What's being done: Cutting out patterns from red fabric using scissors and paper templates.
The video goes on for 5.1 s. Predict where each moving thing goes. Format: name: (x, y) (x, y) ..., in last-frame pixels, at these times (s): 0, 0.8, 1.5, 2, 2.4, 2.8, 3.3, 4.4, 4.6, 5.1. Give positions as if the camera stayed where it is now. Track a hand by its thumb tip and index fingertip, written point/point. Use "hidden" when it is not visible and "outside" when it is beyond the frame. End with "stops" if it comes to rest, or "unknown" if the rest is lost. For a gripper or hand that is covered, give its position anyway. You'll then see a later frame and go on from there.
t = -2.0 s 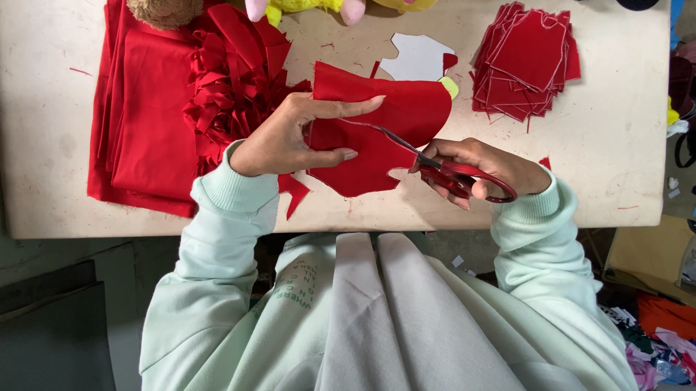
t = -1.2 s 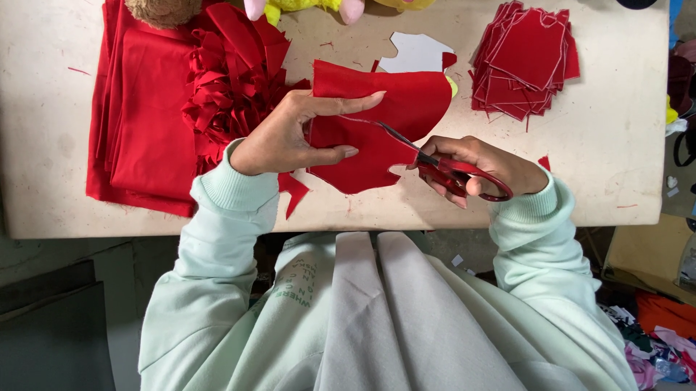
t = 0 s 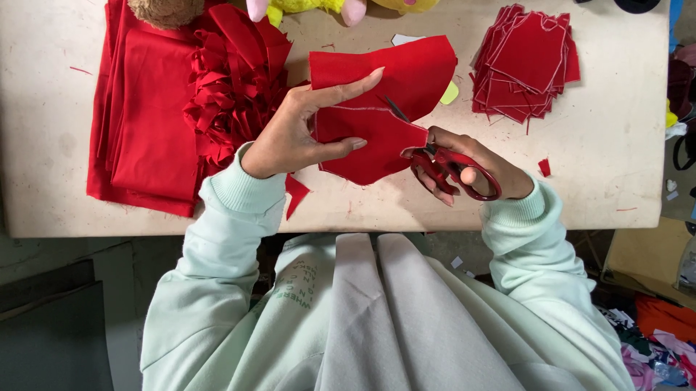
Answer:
red fabric piece with chalk shirt outline: (372, 137) (369, 138) (370, 147) (372, 150) (370, 148) (369, 147) (374, 152) stops
left hand: (368, 145)/(377, 74) (368, 149)/(380, 80) (365, 155)/(391, 95) (365, 160)/(395, 108) (364, 158)/(394, 106) (363, 157)/(394, 104) (373, 166)/(405, 106) (373, 165)/(404, 101) (374, 167)/(405, 103) (377, 170)/(412, 107)
right hand: (467, 180)/(427, 172) (460, 178)/(420, 168) (462, 180)/(438, 155) (464, 180)/(430, 154) (461, 175)/(434, 149) (462, 178)/(434, 154) (463, 174)/(427, 155) stops

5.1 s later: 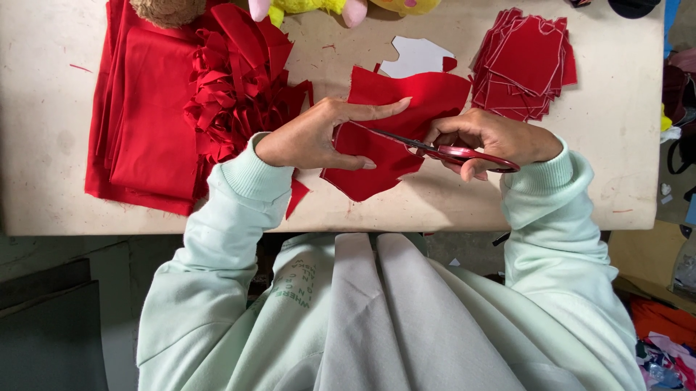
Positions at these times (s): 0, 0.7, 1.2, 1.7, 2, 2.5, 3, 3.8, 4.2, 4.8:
red-handled scissors: (435, 150) (432, 151) (432, 149) (431, 152) (434, 150) (436, 152) (435, 150) (432, 150) (500, 84) (439, 81)
red fabric piece with chalk shirt outline: (376, 153) (378, 155) (380, 153) (381, 156) (387, 152) (389, 156) (390, 160) (385, 162) (363, 162) (353, 143)
red fabric offcut: hidden hidden hidden hidden hidden hidden hidden (419, 98) (397, 91) (379, 88)
left hand: (378, 169)/(413, 107) (380, 169)/(417, 107) (380, 168)/(413, 102) (383, 164)/(415, 103) (383, 153)/(409, 97) (372, 151)/(397, 103) (379, 158)/(406, 109) (376, 157)/(402, 106) (367, 161)/(389, 94) (342, 132)/(347, 67)
right hand: (460, 176)/(428, 153) (458, 176)/(427, 155) (458, 176)/(427, 153) (455, 173)/(432, 159) (462, 171)/(431, 154) (453, 166)/(434, 149) (454, 171)/(436, 156) (451, 174)/(429, 151) (510, 118)/(472, 83) (411, 94)/(430, 71)

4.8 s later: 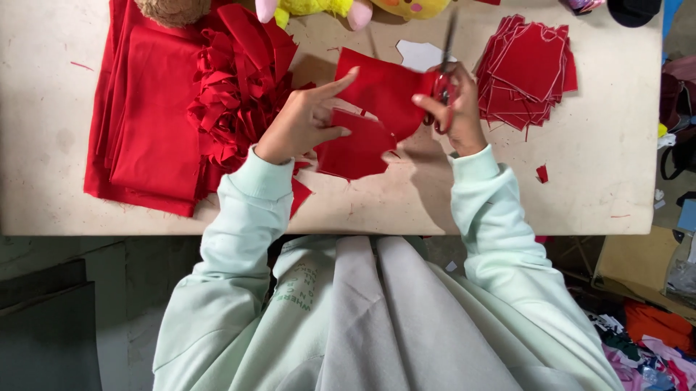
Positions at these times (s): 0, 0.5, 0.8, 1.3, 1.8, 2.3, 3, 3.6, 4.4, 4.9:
red-handled scissors: (443, 85) (431, 96) (405, 129) (427, 105) (408, 143) (407, 142) (411, 142) stops
red fabric piece with chalk shirt outline: (357, 146) (359, 144) (354, 155) (360, 110) (346, 80) stops
red fabric offcut: (386, 91) (428, 80) stops
left hand: (346, 134)/(352, 70) (351, 137)/(367, 115) (359, 129)/(367, 83) (375, 142)/(361, 106) (368, 95)/(347, 60) (370, 105)/(350, 69) (374, 110)/(358, 73) (374, 106)/(356, 73) (373, 107)/(355, 73) (379, 111)/(363, 78)
right hand: (414, 98)/(433, 75) (411, 98)/(429, 71) (376, 145)/(385, 109) (395, 110)/(417, 89) (397, 161)/(389, 124) (397, 165)/(391, 131) (399, 164)/(393, 130) (398, 165)/(393, 133) (402, 167)/(392, 130) (405, 166)/(398, 129)

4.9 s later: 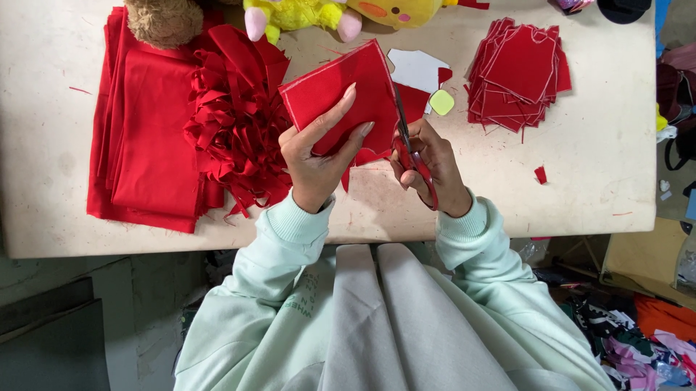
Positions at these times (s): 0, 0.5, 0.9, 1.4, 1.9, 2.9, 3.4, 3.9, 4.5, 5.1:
red-handled scissors: (408, 149) (407, 149) (408, 147) (410, 143) (410, 142) (411, 139) (411, 138) stops
red fabric piece with chalk shirt outline: (341, 99) (339, 98) (343, 99) (347, 101) (344, 100) (347, 101) (349, 104) (347, 103) (349, 103) (355, 109)
left hand: (372, 125)/(353, 94) (371, 124)/(353, 92) (373, 126)/(355, 94) (375, 129)/(359, 98) (375, 127)/(359, 96) (375, 129)/(358, 98) (376, 132)/(359, 99) (375, 132)/(359, 99) (377, 133)/(359, 100) (381, 137)/(365, 105)

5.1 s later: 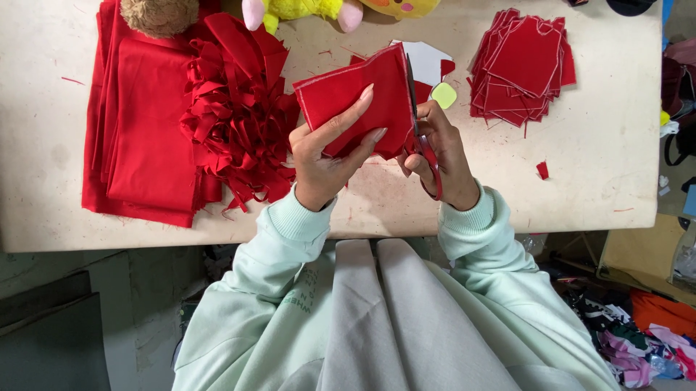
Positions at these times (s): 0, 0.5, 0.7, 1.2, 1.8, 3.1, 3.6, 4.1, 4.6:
red-handled scissors: (418, 128) (417, 127) (418, 128) (421, 126) (422, 125) (458, 83) (469, 75) (444, 86) (393, 145)
red fabric piece with chalk shirt outline: (357, 101) (354, 99) (357, 101) (361, 106) (364, 111) (365, 117) (381, 103) (362, 92) (328, 67)
left hand: (383, 130)/(368, 97) (381, 127)/(365, 90) (382, 129)/(366, 92) (386, 135)/(370, 97) (386, 139)/(373, 104) (337, 126)/(299, 56) (405, 186)/(355, 133) (369, 138)/(357, 98) (363, 110)/(323, 75)
right hand: (407, 162)/(400, 121) (404, 156)/(401, 124) (407, 159)/(397, 122) (409, 156)/(405, 122) (413, 157)/(404, 118) (407, 105)/(443, 77) (412, 81)/(456, 58) (393, 106)/(423, 70) (390, 186)/(374, 131)

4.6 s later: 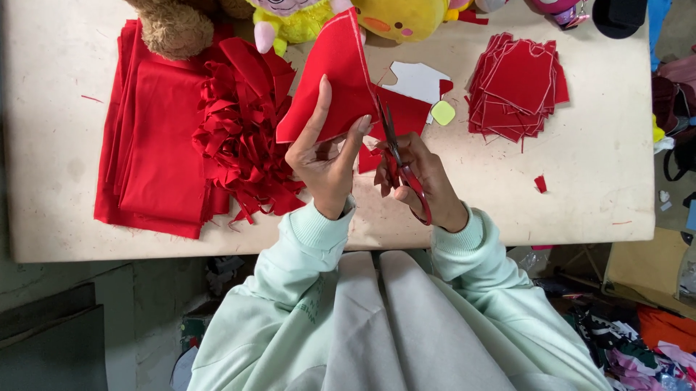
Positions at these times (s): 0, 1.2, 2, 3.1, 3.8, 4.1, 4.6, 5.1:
red-handled scissors: (396, 159) (395, 161) (397, 159) (401, 158) (402, 150) (402, 149) (403, 144) (404, 142)
red fabric piece with chalk shirt outline: (335, 87) (341, 91) (340, 88) (345, 88) (350, 87) stops
left hand: (367, 125)/(330, 94) (375, 123)/(336, 92) (370, 113)/(328, 86) (377, 116)/(333, 87) (382, 117)/(340, 88) stops
right hand: (393, 197)/(377, 146) (388, 193)/(380, 151) (394, 195)/(381, 155) (395, 190)/(387, 154) (397, 185)/(391, 149) (398, 186)/(388, 149) (399, 181)/(392, 146) (399, 178)/(390, 145)

